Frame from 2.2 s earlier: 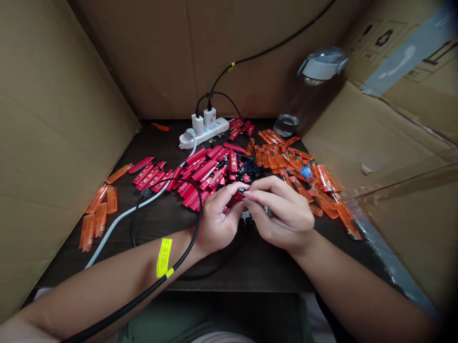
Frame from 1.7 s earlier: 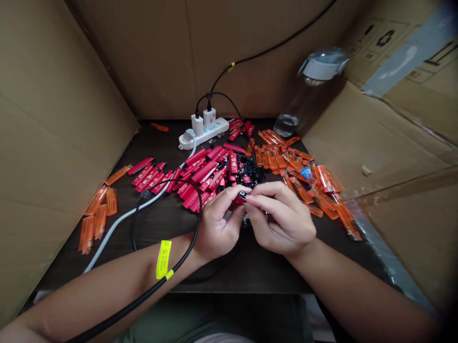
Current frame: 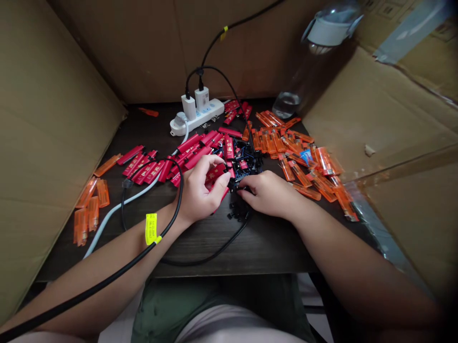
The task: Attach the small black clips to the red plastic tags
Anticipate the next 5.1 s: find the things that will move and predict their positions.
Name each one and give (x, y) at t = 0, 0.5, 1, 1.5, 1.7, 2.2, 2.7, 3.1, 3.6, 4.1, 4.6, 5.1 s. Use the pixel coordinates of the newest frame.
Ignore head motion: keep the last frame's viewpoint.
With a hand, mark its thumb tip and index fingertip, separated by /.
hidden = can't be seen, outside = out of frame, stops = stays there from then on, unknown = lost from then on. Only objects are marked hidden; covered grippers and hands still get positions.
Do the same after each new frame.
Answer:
red plastic tag: (214, 174) (221, 182) (225, 178) (231, 178) (231, 179) (222, 182) (206, 166) (201, 177) (206, 181) hidden hidden hidden
left hand: (228, 177)/(225, 165) (232, 186)/(237, 174) (232, 180)/(241, 173) (234, 182)/(243, 175) (235, 183)/(244, 177) (242, 182)/(240, 178) (217, 163)/(214, 182) (203, 161)/(208, 179) (208, 161)/(214, 182) (216, 165)/(219, 185) (221, 166)/(224, 184) (226, 168)/(225, 187)
right hand: (240, 191)/(240, 192) (251, 172)/(253, 173) (252, 178)/(242, 173) (246, 181)/(248, 174) (246, 181)/(245, 176) (251, 172)/(249, 165) (251, 165)/(248, 163) (241, 172)/(236, 171) (233, 179)/(229, 180) (234, 173)/(232, 179) (235, 180)/(230, 181) (231, 187)/(222, 182)

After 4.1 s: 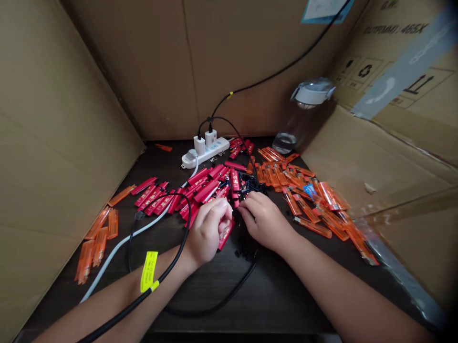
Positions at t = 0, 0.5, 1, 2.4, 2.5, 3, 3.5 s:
left hand: (226, 199)/(228, 219) (231, 201)/(234, 219) (235, 202)/(235, 221) unknown
right hand: (242, 206)/(240, 211) (245, 215)/(240, 217) (240, 221)/(232, 217) (247, 219)/(237, 215) (252, 215)/(245, 211) (251, 210)/(252, 200) (247, 214)/(248, 208)

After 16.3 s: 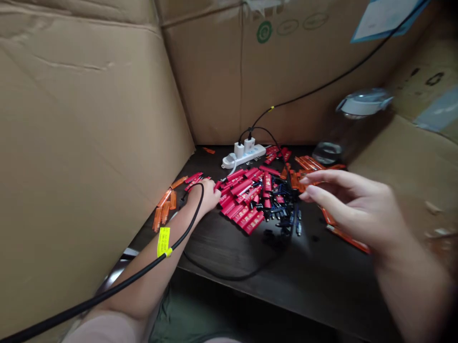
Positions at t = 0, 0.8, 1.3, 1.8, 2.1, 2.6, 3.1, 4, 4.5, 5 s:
red plastic tag: hidden (240, 183) (256, 197) (262, 205) (262, 206) (263, 212) (262, 211) (272, 206) (275, 207) (277, 210)
small black clip: hidden hidden hidden (287, 206) (284, 207) (279, 211) (277, 207) (281, 202) (283, 204) (284, 206)
left hand: (216, 191)/(215, 193) (250, 180)/(247, 187) (266, 197)/(266, 192) (278, 210)/(272, 201) (278, 211)/(272, 203) (279, 214)/(278, 214) (281, 214)/(274, 218) (276, 211)/(283, 204) (282, 214)/(291, 206) (282, 218)/(291, 207)
right hand: (306, 189)/(305, 182) (286, 225)/(281, 225) (281, 217)/(277, 219) (292, 208)/(290, 205) (290, 211)/(285, 206) (283, 214)/(282, 209) (283, 206)/(282, 209) (286, 205)/(283, 208) (285, 208)/(283, 210) (288, 211)/(286, 214)

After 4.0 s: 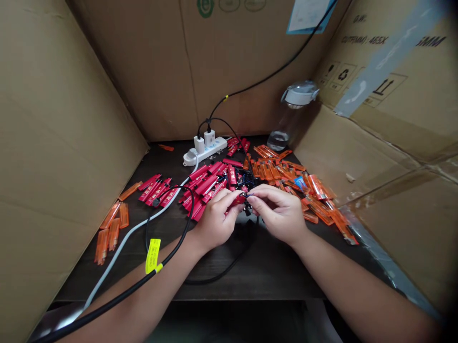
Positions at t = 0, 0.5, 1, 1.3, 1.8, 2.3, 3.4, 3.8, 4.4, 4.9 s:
red plastic tag: (237, 200) (239, 202) (242, 205) (242, 202) (243, 205) (243, 206) (243, 208) (242, 207) (205, 179) (206, 178)
small black clip: (245, 195) (246, 197) (248, 200) (247, 198) (248, 200) (248, 201) (249, 205) (247, 202) hidden hidden
left hand: (241, 205)/(247, 197) (247, 207)/(254, 198) (247, 211)/(254, 198) (247, 211)/(256, 197) (248, 211)/(258, 196) (248, 212)/(257, 205) (250, 215)/(252, 217) (249, 211)/(254, 209) (214, 178)/(213, 178) (212, 178)/(215, 180)
right hand: (249, 198)/(247, 201) (249, 202)/(248, 204) (252, 204)/(251, 208) (253, 204)/(254, 210) (253, 202)/(254, 209) (253, 203)/(253, 211) (252, 206)/(255, 214) (252, 203)/(254, 211) (239, 226)/(236, 220) (233, 239)/(227, 233)

